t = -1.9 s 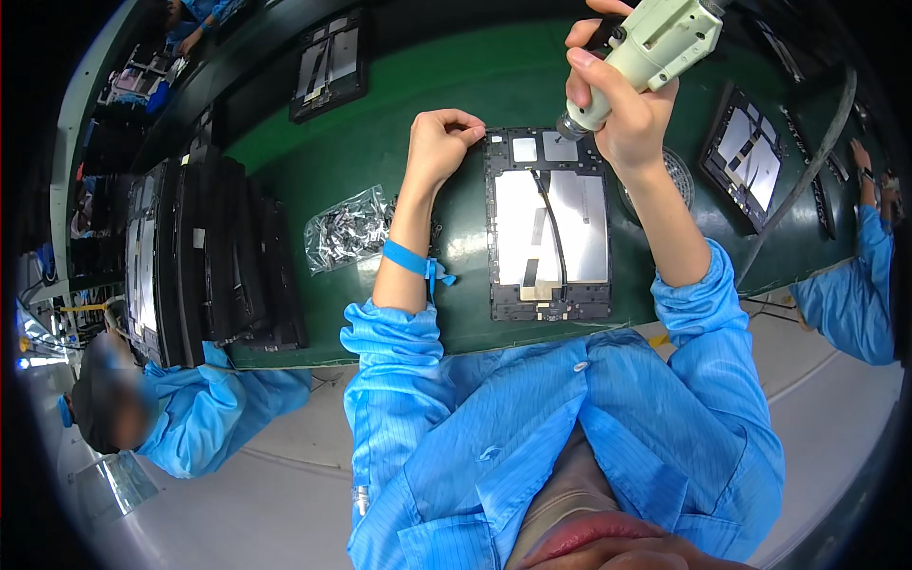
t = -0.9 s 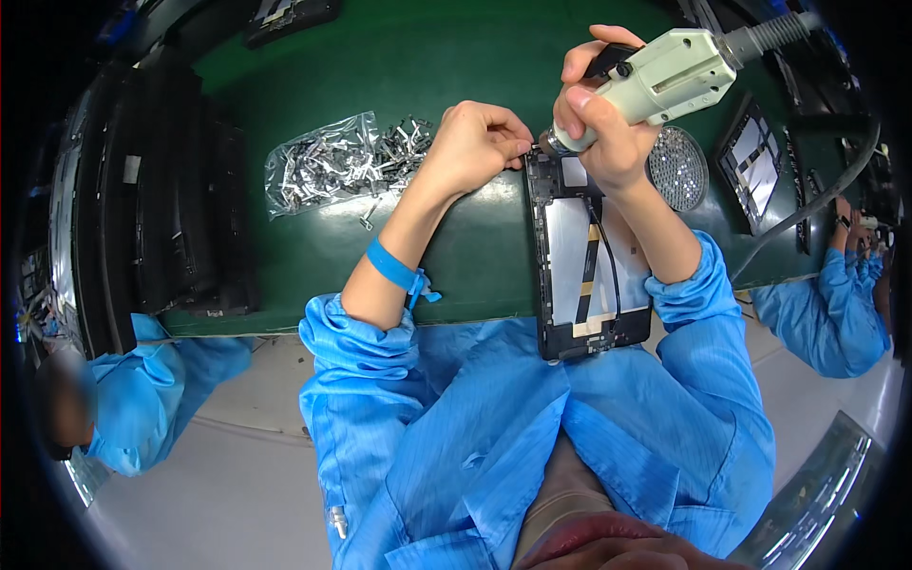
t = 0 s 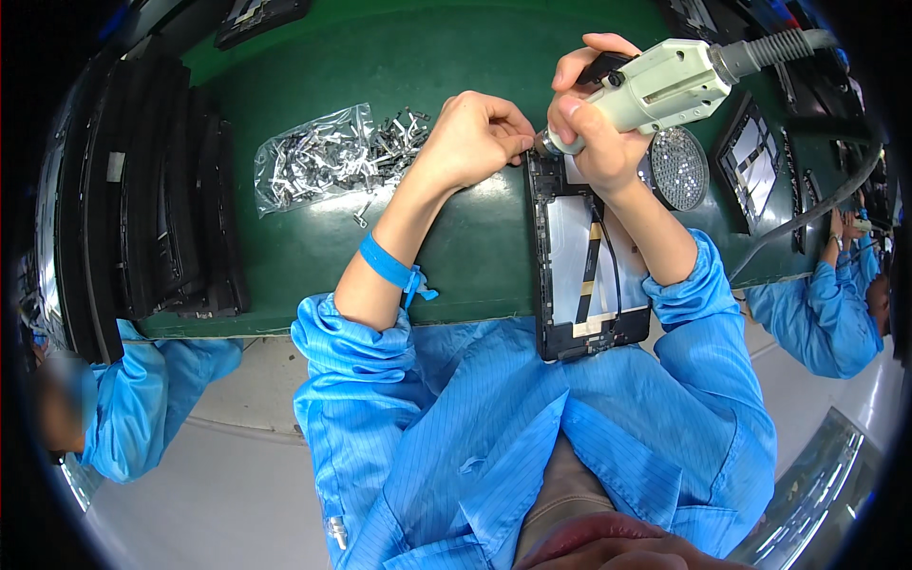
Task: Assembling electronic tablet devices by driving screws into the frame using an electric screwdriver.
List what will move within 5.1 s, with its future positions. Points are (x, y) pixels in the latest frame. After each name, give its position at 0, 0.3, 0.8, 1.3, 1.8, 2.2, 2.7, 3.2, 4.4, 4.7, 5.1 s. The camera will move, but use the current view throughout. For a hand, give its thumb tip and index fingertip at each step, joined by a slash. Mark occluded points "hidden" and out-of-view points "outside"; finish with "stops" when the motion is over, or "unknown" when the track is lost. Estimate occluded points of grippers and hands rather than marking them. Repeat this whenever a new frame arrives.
pale green electric screwdriver: (644, 93) (643, 99) (636, 98) (788, 73) (884, 220) (888, 213) (882, 209) (773, 155) (762, 154) stops
open black tablet with silver battery: (587, 255) (587, 256) (588, 257) (592, 245) outside outside stops
open black tablet with silver battery: hidden hidden hidden hidden (802, 54) (748, 17) (749, 32) (649, 205) (606, 194) (601, 194) (584, 190)
right hand: (566, 101)/(581, 36) (558, 109)/(573, 39) (551, 116)/(553, 51) (734, 36)/(771, 2) unknown

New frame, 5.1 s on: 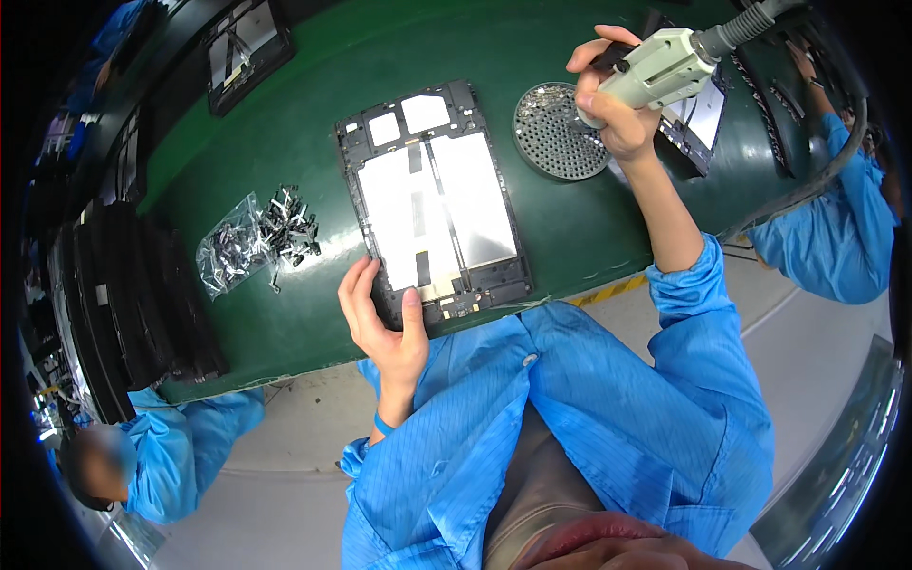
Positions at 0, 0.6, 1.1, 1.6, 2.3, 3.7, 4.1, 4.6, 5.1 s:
pale green electric screwdriver: (650, 74) (666, 67) (653, 20) outside (398, 38) (366, 91) (354, 108) (385, 44) hidden
open black tablet with silver battery: (433, 205) (435, 208) (435, 208) (444, 206) (472, 244) (465, 251) (464, 253) (445, 257) (373, 64)
small metal bracket: hidden hidden (295, 191) (366, 113) (387, 158) (386, 163) hidden hidden hidden
left hand: (411, 288)/(375, 262) (306, 231)/(301, 219) (293, 198)/(292, 189) (349, 121)/(350, 113) (372, 165)/(376, 158) (374, 166)/(376, 160) (369, 164)/(370, 159) (394, 237)/(378, 219) (408, 149)/(398, 119)
right hand: (586, 95)/(590, 28) (603, 76)/(618, 7) (575, 39)/outside (362, 32)/outside (335, 109)/(332, 15) (324, 146)/(301, 81) (315, 162)/(281, 107) (324, 101)/(318, 29) unknown

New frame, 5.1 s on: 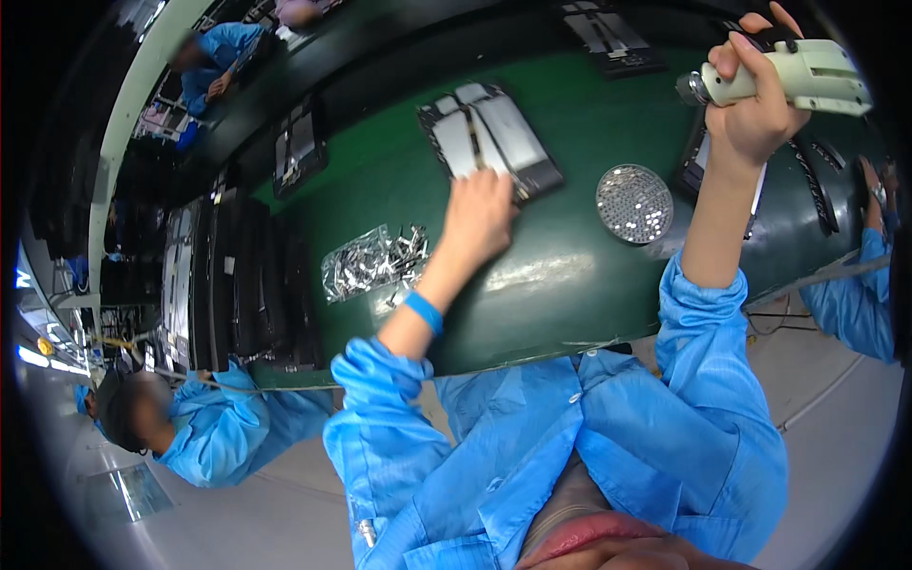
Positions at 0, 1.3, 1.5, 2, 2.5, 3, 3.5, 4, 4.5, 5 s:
pale green electric screwdriver: (787, 78) (772, 88) (713, 110) (682, 144) (693, 150) (692, 152) (698, 158) (694, 155) (680, 111) (579, 76)
open black tablet with silver battery: (489, 142) (422, 96) stops
open black tablet with silver battery: (610, 36) (594, 68) (506, 169) (525, 254) (520, 242) stops
small metal bracket: hidden hidden hidden hidden hidden hidden hidden hidden (422, 240) (398, 238)
left hand: (509, 213)/(504, 188) (547, 61)/(542, 61) (454, 201)/(441, 167) (543, 349)/(475, 290) (526, 338)/(486, 291) (529, 338)/(491, 294) (529, 338)/(489, 295) (434, 283)/(428, 269) (420, 244)/(417, 242) (393, 237)/(395, 235)
right hand: (739, 37)/(777, 6) (722, 54)/(728, 10) (671, 124)/(683, 73) (633, 154)/(637, 113) (649, 160)/(654, 118) (648, 162)/(651, 122) (648, 170)/(659, 125) (649, 162)/(659, 116) (626, 116)/(636, 61) (518, 84)/(532, 28)

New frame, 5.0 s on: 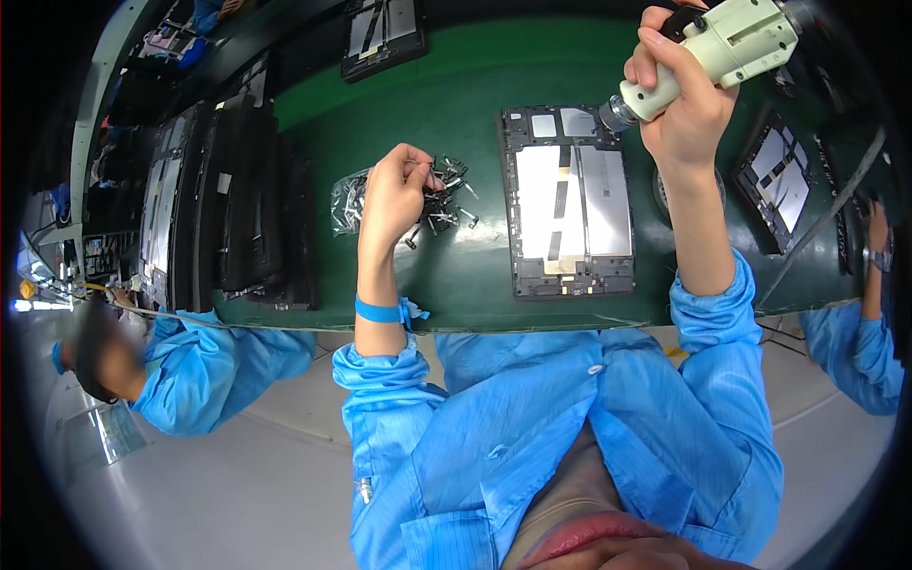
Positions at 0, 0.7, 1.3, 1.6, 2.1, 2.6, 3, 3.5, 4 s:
pale green electric screwdriver: (712, 54) (739, 60) (719, 53) (674, 49) (596, 91) (585, 96) (576, 100) (579, 95) (723, 41)
open black tablet with silver battery: (567, 202) (567, 202) (567, 202) (576, 225) (592, 256) (598, 259) (600, 261) (608, 255) (593, 245)
small metal bracket: (430, 168) (488, 99) (514, 109) (519, 133) (541, 165) (545, 162) hidden hidden hidden
left hand: (425, 166)/(428, 164) (473, 105)/(481, 101) (500, 110)/(499, 104) (516, 134)/(514, 129) (535, 163)/(534, 161) (537, 159)/(537, 159) (537, 161)/(537, 160) (533, 158)/(535, 155) (597, 325)/(594, 285)
right hand: (651, 36)/outside (704, 56)/(725, 8) (652, 38)/(667, 6) (645, 80)/(680, 22) (536, 110)/(538, 62) unknown

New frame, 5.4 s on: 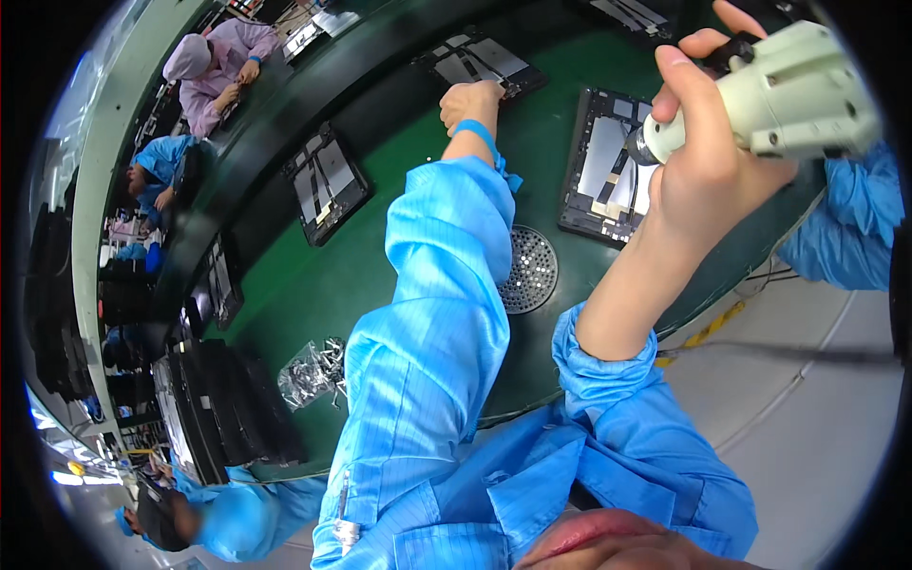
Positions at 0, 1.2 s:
pale green electric screwdriver: (762, 103) (527, 208)
open black tablet with silver battery: (480, 68) (430, 346)
left hand: (496, 91)/(466, 100) (433, 405)/(383, 381)
right hand: (669, 57)/(721, 12) (483, 242)/(471, 186)

